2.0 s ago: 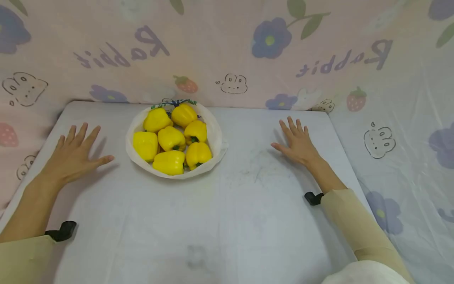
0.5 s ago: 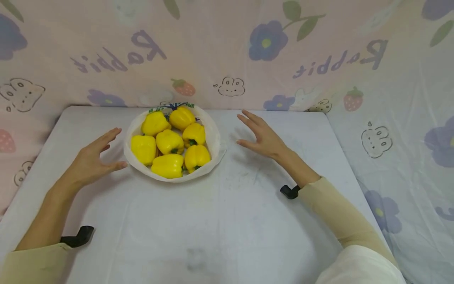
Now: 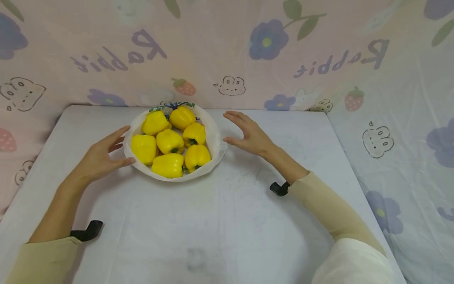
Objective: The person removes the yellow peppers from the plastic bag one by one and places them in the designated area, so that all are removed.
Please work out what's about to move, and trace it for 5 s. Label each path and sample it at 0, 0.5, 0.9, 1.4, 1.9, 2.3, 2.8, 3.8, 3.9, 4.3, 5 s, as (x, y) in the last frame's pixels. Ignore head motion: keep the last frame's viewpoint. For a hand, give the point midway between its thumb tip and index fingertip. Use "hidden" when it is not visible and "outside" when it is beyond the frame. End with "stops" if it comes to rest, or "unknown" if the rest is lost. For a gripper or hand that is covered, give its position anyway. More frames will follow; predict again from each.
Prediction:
yellow bell pepper: (194, 134) (194, 134) (194, 134) (194, 134) (194, 133) (193, 133) (193, 134) (200, 122) (203, 120) (218, 113) (237, 110)
left hand: (133, 143) (140, 141) (141, 141) (143, 141) (144, 140) (144, 139) stops
right hand: (226, 127) (212, 127) (200, 128) (196, 130) (194, 130) (191, 129) (191, 129) (198, 115) (202, 113) (217, 105) (237, 102)

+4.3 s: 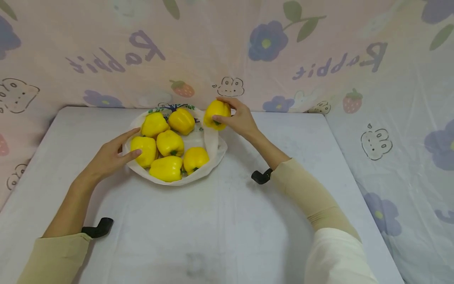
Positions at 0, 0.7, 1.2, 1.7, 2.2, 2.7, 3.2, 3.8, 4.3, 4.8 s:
yellow bell pepper: (217, 115) (237, 111) (245, 114) (250, 117) stops
right hand: (216, 107) (236, 104) (246, 106) (250, 110) (251, 109) (252, 108) (256, 104) (253, 106) (240, 115) (224, 125)

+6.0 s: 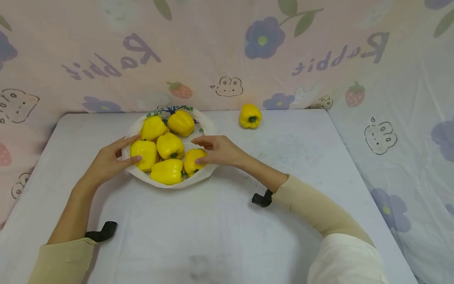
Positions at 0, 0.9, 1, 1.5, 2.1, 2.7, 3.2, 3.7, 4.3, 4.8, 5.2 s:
yellow bell pepper: (195, 162) (195, 162) (195, 161) (198, 155) (209, 139) (231, 123) (245, 110) (258, 100) (269, 102) (272, 107) (269, 111)
right hand: (195, 152) (193, 159) (193, 159) (195, 152) (208, 135) (230, 118) (246, 104) (260, 95) (273, 95) (277, 101) (273, 106)

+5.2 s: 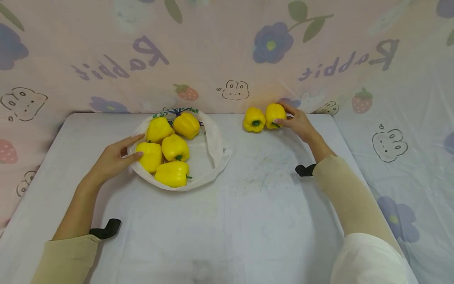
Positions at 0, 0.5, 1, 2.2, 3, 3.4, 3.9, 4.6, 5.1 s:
right hand: (279, 111) (278, 112) (279, 110) (253, 101) (216, 109) (204, 112) (192, 115) (187, 120) (184, 124)

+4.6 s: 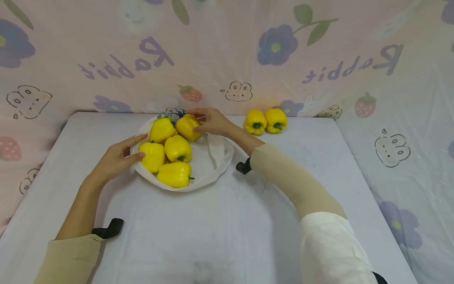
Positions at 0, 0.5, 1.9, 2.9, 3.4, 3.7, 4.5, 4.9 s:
yellow bell pepper: (189, 127) (188, 128) (201, 119) (238, 109) (254, 106) (264, 106) (288, 103) (295, 107)
right hand: (190, 121) (187, 125) (198, 114) (236, 104) (255, 101) (265, 99) (293, 96) (300, 100)

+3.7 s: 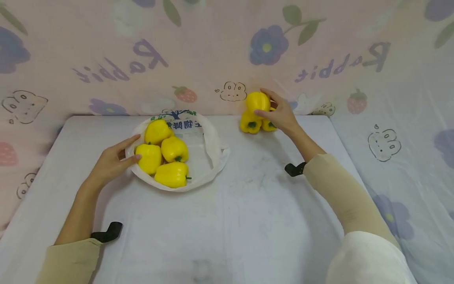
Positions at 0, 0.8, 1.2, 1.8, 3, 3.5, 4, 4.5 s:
yellow bell pepper: (258, 105) (281, 101) (288, 105) (290, 111) (285, 120) stops
right hand: (259, 98) (286, 94) (293, 98) (295, 103) (292, 113) (291, 106) (277, 106) (255, 114)

